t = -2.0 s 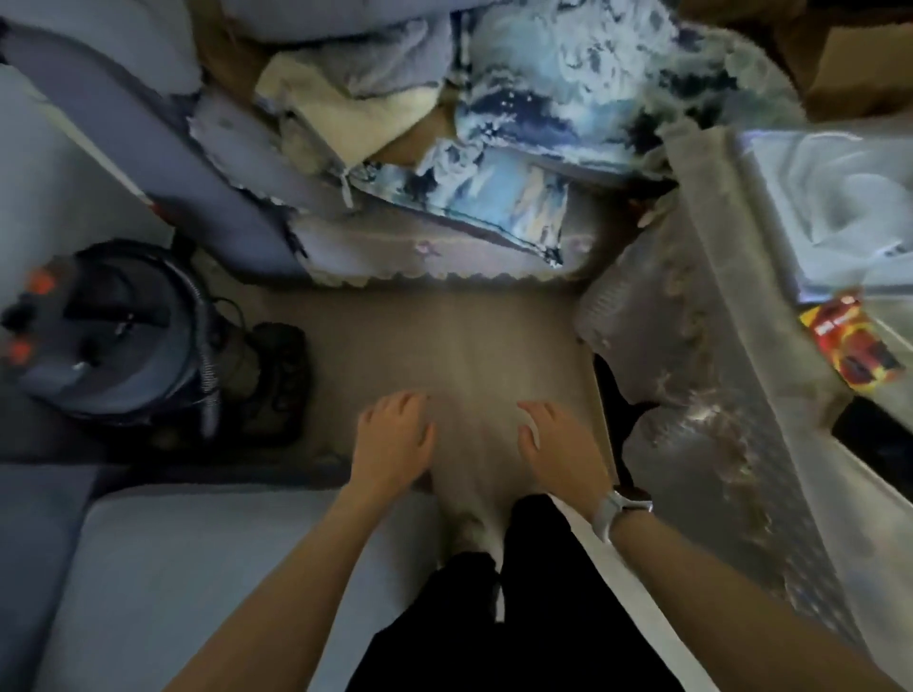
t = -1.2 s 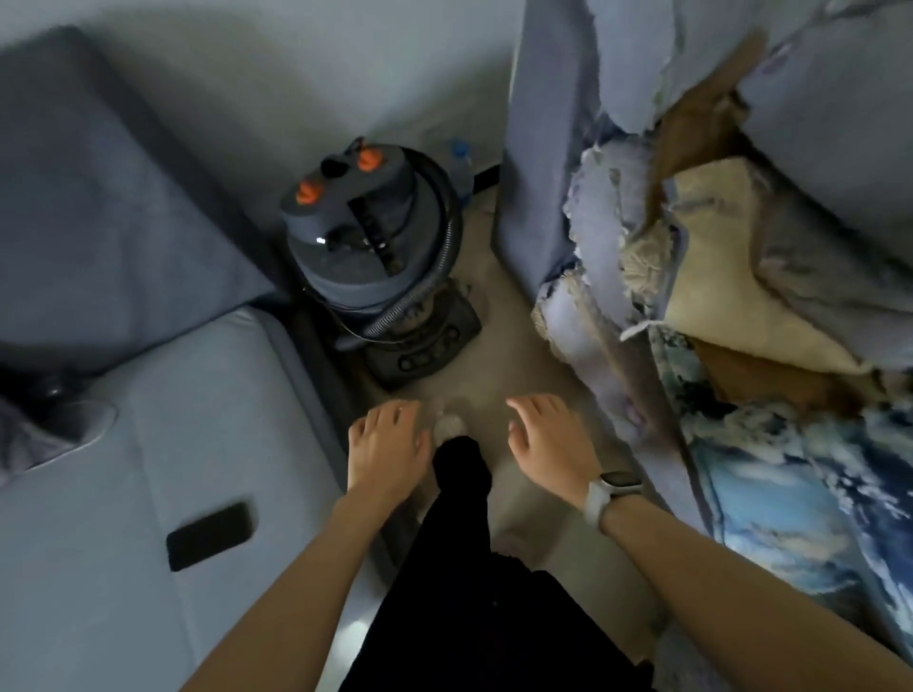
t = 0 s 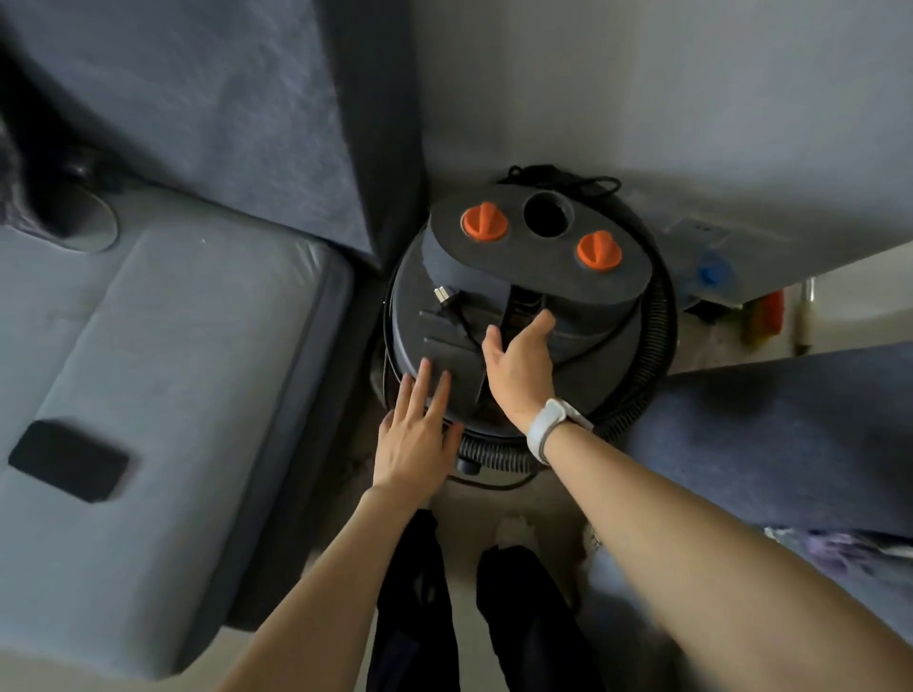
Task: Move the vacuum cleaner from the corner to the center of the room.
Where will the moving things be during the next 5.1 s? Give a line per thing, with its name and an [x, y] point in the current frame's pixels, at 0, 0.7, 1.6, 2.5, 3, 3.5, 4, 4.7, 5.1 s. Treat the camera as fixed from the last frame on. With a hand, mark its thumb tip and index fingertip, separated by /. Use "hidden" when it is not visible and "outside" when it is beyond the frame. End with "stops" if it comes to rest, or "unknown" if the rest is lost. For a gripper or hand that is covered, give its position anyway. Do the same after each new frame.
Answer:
grey canister vacuum cleaner with orange knobs: [525, 311] [492, 435] [453, 553] outside outside outside outside outside outside
left hand: [461, 418]/[442, 363] [398, 619]/[394, 571] outside outside outside outside outside outside outside
right hand: [494, 326]/[538, 308] [440, 527]/[484, 493] outside outside outside outside outside outside outside

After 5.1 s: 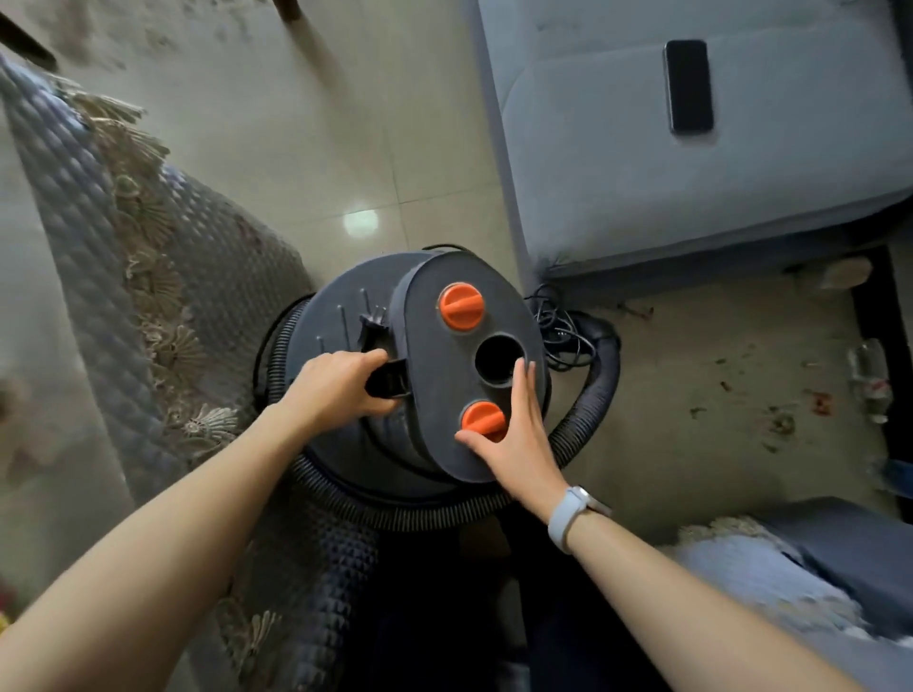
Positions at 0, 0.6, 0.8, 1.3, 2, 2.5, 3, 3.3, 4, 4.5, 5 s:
grey canister vacuum cleaner with orange knobs: [421, 378] [370, 381] [374, 370] [387, 371] [378, 331] [386, 244] [365, 159] [322, 100] outside outside outside
left hand: [405, 397]/[374, 375] [338, 424]/[316, 402] [343, 403]/[323, 385] [370, 393]/[349, 385] [386, 336]/[371, 354] [391, 221]/[362, 247] [366, 115]/[339, 142] [311, 31]/[285, 69] outside outside outside
right hand: [453, 429]/[521, 350] [400, 430]/[449, 336] [404, 401]/[441, 301] [429, 374]/[443, 264] [420, 275]/[417, 228] [440, 212]/[444, 161] [417, 93]/[412, 47] [364, 9]/outside outside outside outside

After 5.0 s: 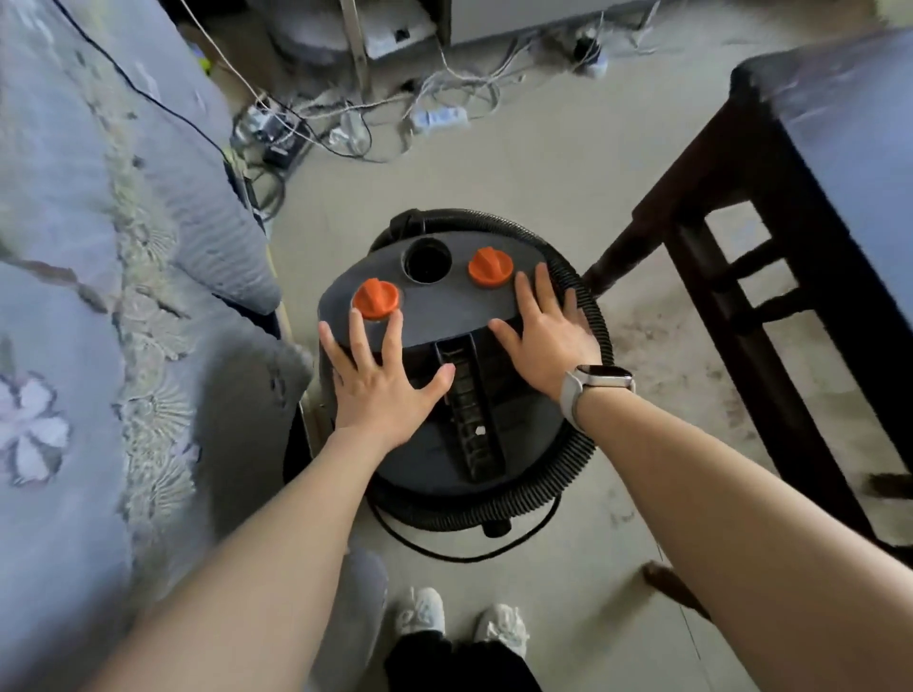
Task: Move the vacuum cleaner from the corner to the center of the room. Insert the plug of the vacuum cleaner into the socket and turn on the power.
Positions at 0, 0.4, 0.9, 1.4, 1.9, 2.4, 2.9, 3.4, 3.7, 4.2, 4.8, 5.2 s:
grey canister vacuum cleaner with orange knobs: [456, 364] [405, 229] [360, 117] [326, 52] [313, 40] [306, 25] stops
black power cord with plug: hidden hidden hidden hidden [383, 95] [389, 85] [398, 100] [389, 99] [363, 99] [365, 102] [392, 24] outside
left hand: [450, 370]/[391, 309] [388, 189]/[337, 148] [332, 40]/[286, 23] outside outside outside outside outside outside outside outside outside
right hand: [494, 320]/[522, 274] [423, 149]/[447, 114] [365, 11]/outside outside outside outside outside outside outside outside outside outside

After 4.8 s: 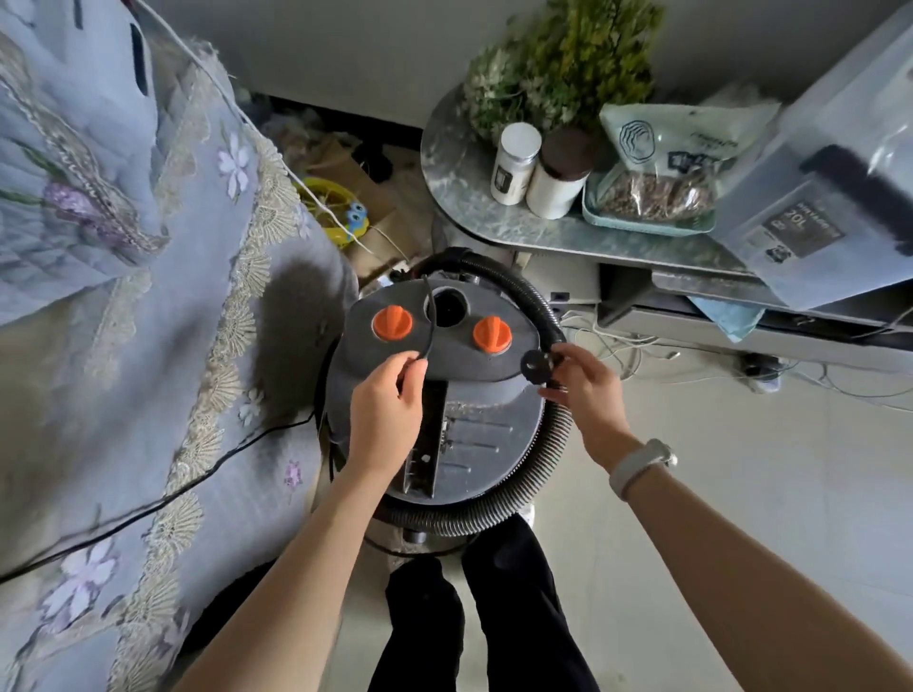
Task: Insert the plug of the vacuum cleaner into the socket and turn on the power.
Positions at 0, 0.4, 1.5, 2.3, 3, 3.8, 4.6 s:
black power cord with plug: [536, 367] [543, 227] [591, 517] [724, 461] [733, 537] [674, 448] [575, 368]
left hand: [417, 360]/[413, 356] [388, 318]/[372, 287] [515, 543]/[490, 533] [718, 516]/[706, 532] [791, 608]/[817, 644] [671, 486]/[658, 490] [570, 424]/[564, 426]
right hand: [563, 368]/[546, 356] [558, 260]/[551, 225] [642, 518]/[620, 496] [755, 419]/[740, 427] [717, 523]/[738, 543] [652, 413]/[665, 423] [572, 354]/[568, 354]

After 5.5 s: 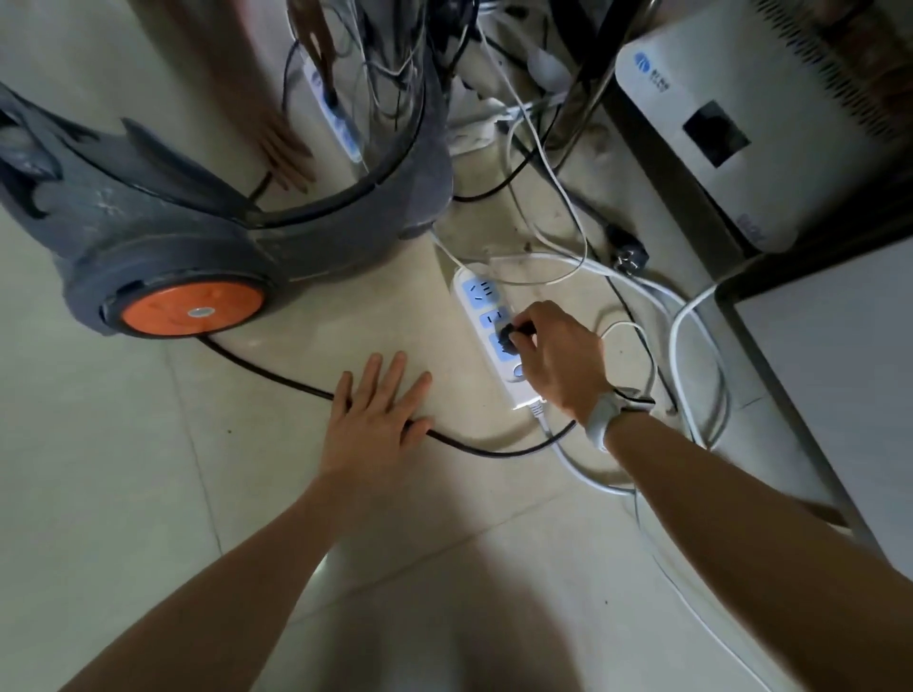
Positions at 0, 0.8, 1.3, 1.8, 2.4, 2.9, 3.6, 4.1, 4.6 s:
grey canister vacuum cleaner with orange knobs: [228, 164] [228, 164] [228, 164] outside hidden hidden hidden hidden hidden

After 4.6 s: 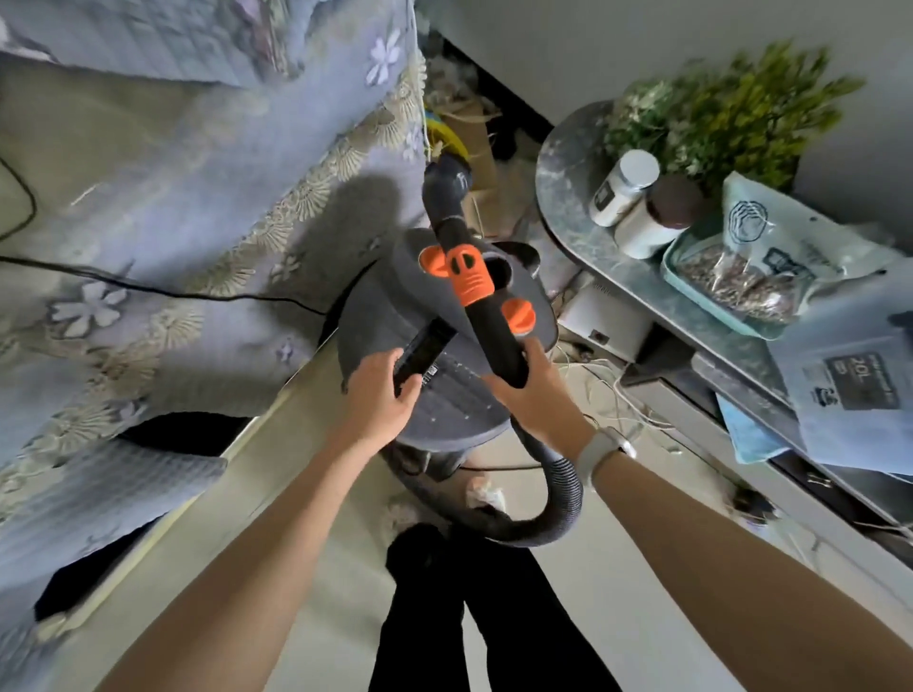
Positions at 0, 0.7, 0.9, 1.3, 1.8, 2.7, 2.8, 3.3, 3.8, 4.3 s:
grey canister vacuum cleaner with orange knobs: [442, 340] [442, 340] [442, 340] [442, 340] [448, 345] [447, 353] [447, 352] [445, 351] [419, 365] [418, 376]
black ribbed vacuum hose with orange-collared handle: [506, 357] [442, 374] [409, 386] [350, 387] [314, 398] [298, 372] [300, 369] [283, 391] [250, 413] [241, 439]
left hand: [414, 373]/[399, 352] [458, 426]/[438, 394] [412, 445]/[390, 399] [357, 427]/[349, 421] [293, 450]/[274, 424] [290, 426]/[266, 415] [295, 419]/[274, 409] [274, 445]/[251, 428] [237, 475]/[210, 444] [243, 499]/[215, 478]
right hand: [486, 373]/[505, 350] [424, 330]/[437, 327] [416, 307]/[414, 313] [370, 336]/[368, 334] [429, 388]/[416, 347] [417, 391]/[425, 354] [417, 391]/[433, 345] [414, 342]/[456, 367] [401, 427]/[392, 396] [441, 415]/[450, 386]

